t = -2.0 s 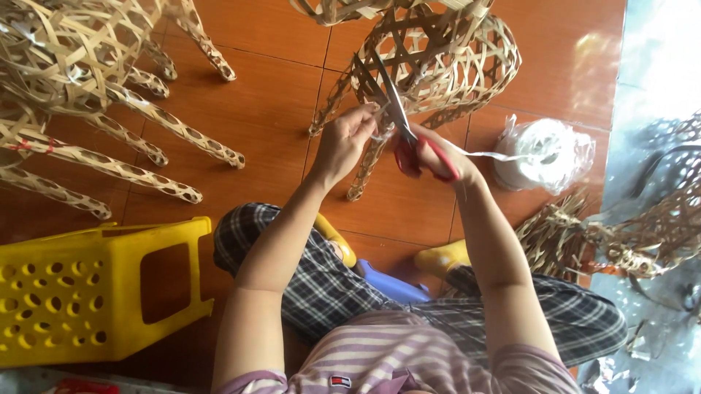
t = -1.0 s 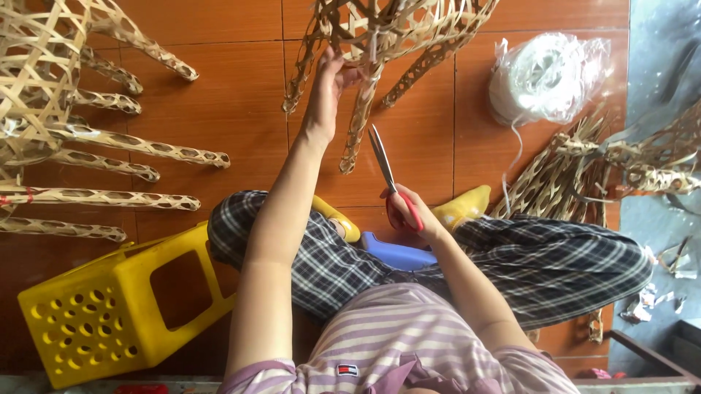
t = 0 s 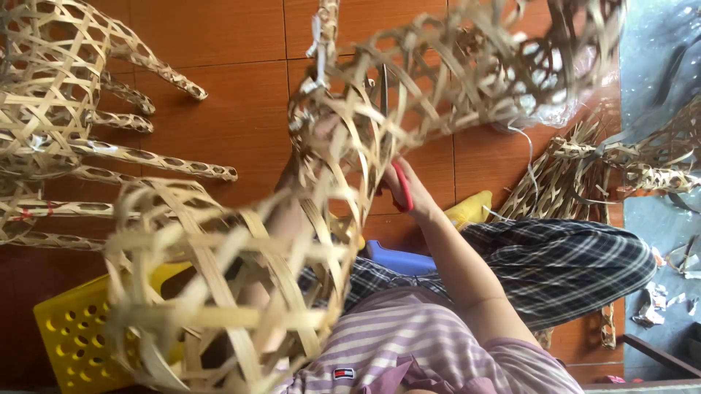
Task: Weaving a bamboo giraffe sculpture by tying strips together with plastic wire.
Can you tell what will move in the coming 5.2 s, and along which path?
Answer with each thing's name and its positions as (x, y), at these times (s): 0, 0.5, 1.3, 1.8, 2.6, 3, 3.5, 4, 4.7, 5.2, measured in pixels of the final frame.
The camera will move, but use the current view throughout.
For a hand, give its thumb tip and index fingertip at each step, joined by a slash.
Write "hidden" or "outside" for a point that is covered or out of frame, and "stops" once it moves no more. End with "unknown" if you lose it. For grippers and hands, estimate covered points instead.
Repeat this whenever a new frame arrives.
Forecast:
woven bamboo giraffe sculpture: (405, 98) (414, 95) (375, 60) (403, 84) (423, 93) (425, 92) (379, 59) (368, 77) (369, 67) (391, 75)
red-handled scissors: (392, 159) (394, 166) (398, 171) (413, 147) (419, 79) (421, 81) (407, 133) (384, 188) stops
left hand: (334, 108)/(339, 119) (308, 123)/(318, 131) (315, 98)/(334, 101) (323, 124)/(336, 125) (345, 132)/(353, 139) (353, 138)/(370, 136) (319, 113)/(336, 115) (297, 107)/(307, 102) (281, 112)/(289, 96) (317, 66)/(325, 34)
right hand: (383, 165)/(372, 162) (373, 170)/(372, 167) (387, 179)/(384, 165) (392, 131)/(391, 120) (397, 105)/(397, 100) (402, 111)/(374, 108) (394, 144)/(403, 132) (401, 135)/(419, 112) (460, 87)/(459, 73) (457, 62)/(455, 49)

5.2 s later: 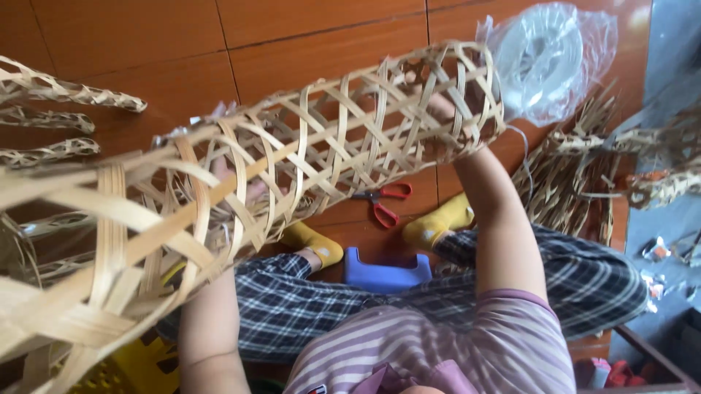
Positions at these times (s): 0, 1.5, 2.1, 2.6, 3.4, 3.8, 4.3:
woven bamboo giraffe sculpture: (329, 137) (339, 143) (322, 153) (310, 172) (311, 150) (335, 117) (335, 117)
white plastic string: (528, 162) (528, 162) (528, 162) (528, 162) (528, 162) (528, 162) (474, 143)
left hand: (226, 156)/(235, 110) (239, 182)/(270, 172) (225, 185)/(270, 188) (222, 190)/(271, 178) (228, 187)/(231, 174) (169, 180)/(177, 182) (299, 243)/(306, 232)
right hand: (426, 78)/(423, 62) (406, 143)/(440, 104) (419, 133)/(439, 113) (399, 156)/(422, 137) (279, 213)/(298, 169) (427, 178)/(434, 171) (431, 178)/(430, 174)

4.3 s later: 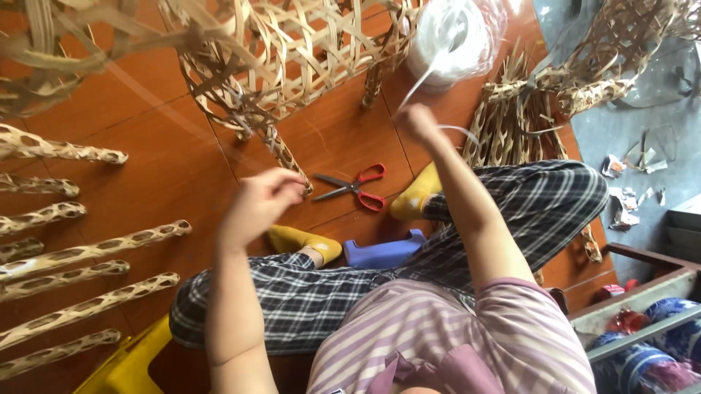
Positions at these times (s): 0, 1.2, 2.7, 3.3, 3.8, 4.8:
woven bamboo giraffe sculpture: (290, 55) (290, 55) (278, 33) (277, 45) (264, 51) (253, 74)
white plastic string: (422, 93) (297, 222) (327, 181) (349, 233) (320, 241) (253, 252)
left hand: (298, 186)/(302, 177) (296, 182)/(293, 185) (262, 102)/(267, 86) (241, 116)/(236, 105) (269, 149)/(260, 150) (298, 176)/(288, 180)
right hand: (395, 124)/(393, 122) (328, 195)/(309, 168) (318, 114)/(329, 125) (286, 134)/(268, 116) (283, 133)/(290, 139) (291, 161)/(280, 151)

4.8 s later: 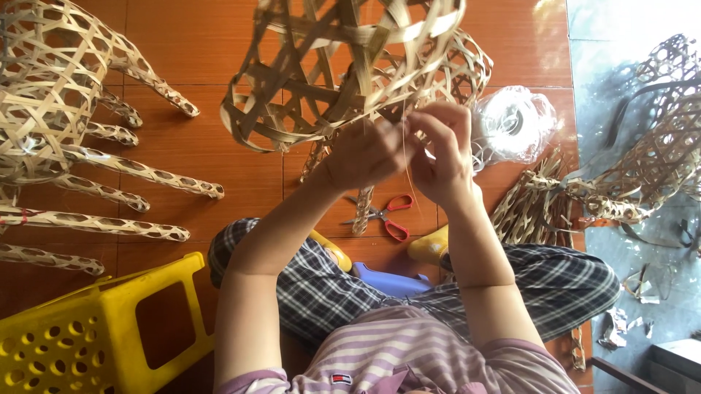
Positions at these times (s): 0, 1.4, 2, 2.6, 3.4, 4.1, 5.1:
woven bamboo giraffe sculpture: (400, 66) (413, 87) (408, 78) (413, 82) (414, 80) (401, 105) (414, 93)
red-handled scissors: (381, 213) (381, 213) (381, 213) (381, 213) (381, 213) hidden (399, 210)
white plastic string: (422, 148) (394, 179) (410, 169) (460, 146) (480, 155) (441, 159) (429, 149)
left hand: (408, 149)/(403, 146) (397, 167)/(397, 160) (398, 163)/(405, 147) (392, 164)/(416, 145) (396, 157)/(395, 135) (395, 166)/(385, 161) (388, 116)/(380, 114)
right hand: (412, 133)/(417, 118) (414, 162)/(419, 154) (412, 163)/(414, 161) (421, 152)/(428, 145) (409, 145)/(408, 143) (389, 177)/(390, 168) (404, 225)/(408, 206)

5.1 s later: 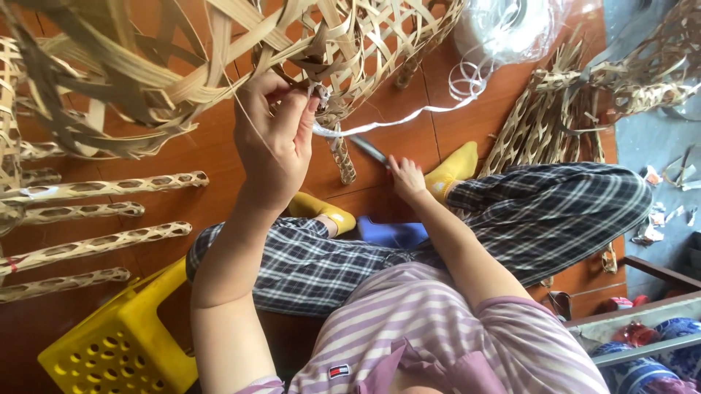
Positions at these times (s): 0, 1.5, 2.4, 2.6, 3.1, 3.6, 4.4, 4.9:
woven bamboo giraffe sculpture: (350, 44) (355, 18) (369, 42) (369, 42) (368, 40) (332, 15) (295, 14) (311, 31)
red-handled scissors: (386, 162) (406, 190) (391, 158) stops
white plastic string: (378, 125) (347, 146) (418, 162) (419, 187) (430, 167) (438, 101) hidden hidden
left hand: (317, 96)/(306, 98) (308, 121)/(307, 115) (340, 176)/(336, 177) (340, 192)/(335, 191) (285, 102)/(288, 71) (292, 98)/(284, 88) (286, 108)/(233, 34) (277, 105)/(268, 54)
right hand: (394, 175)/(393, 155) (420, 208)/(412, 217) (356, 211)/(358, 203) (339, 210)/(343, 175) (337, 163)/(355, 137) (365, 89)/(367, 82) outside unknown

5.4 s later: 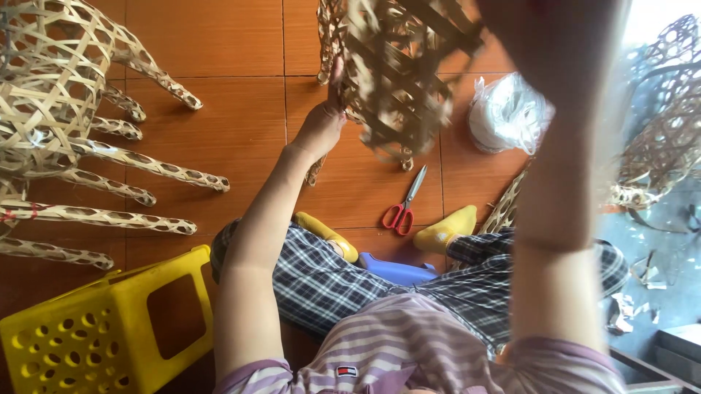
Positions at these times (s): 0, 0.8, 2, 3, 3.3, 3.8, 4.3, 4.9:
woven bamboo giraffe sculpture: (383, 66) (393, 54) (399, 113) (387, 111) (391, 110) (388, 110) (386, 110) (371, 98)
white plastic string: hidden (432, 152) (479, 160) (475, 168) (481, 173) (461, 176) (461, 176) (408, 167)
left hand: (341, 117)/(350, 107) (339, 116)/(340, 60) (350, 112)/(348, 97) (348, 123)/(345, 95) (333, 120)/(331, 90) (341, 123)/(336, 109) (336, 117)/(339, 101) (322, 127)/(319, 93)
right hand: outside/(513, 4) (402, 133)/(411, 107) (404, 127)/(401, 136) (404, 138)/(402, 136) (423, 141)/(419, 133) (397, 139)/(395, 133) (398, 146)/(394, 133) (401, 169)/(399, 175)

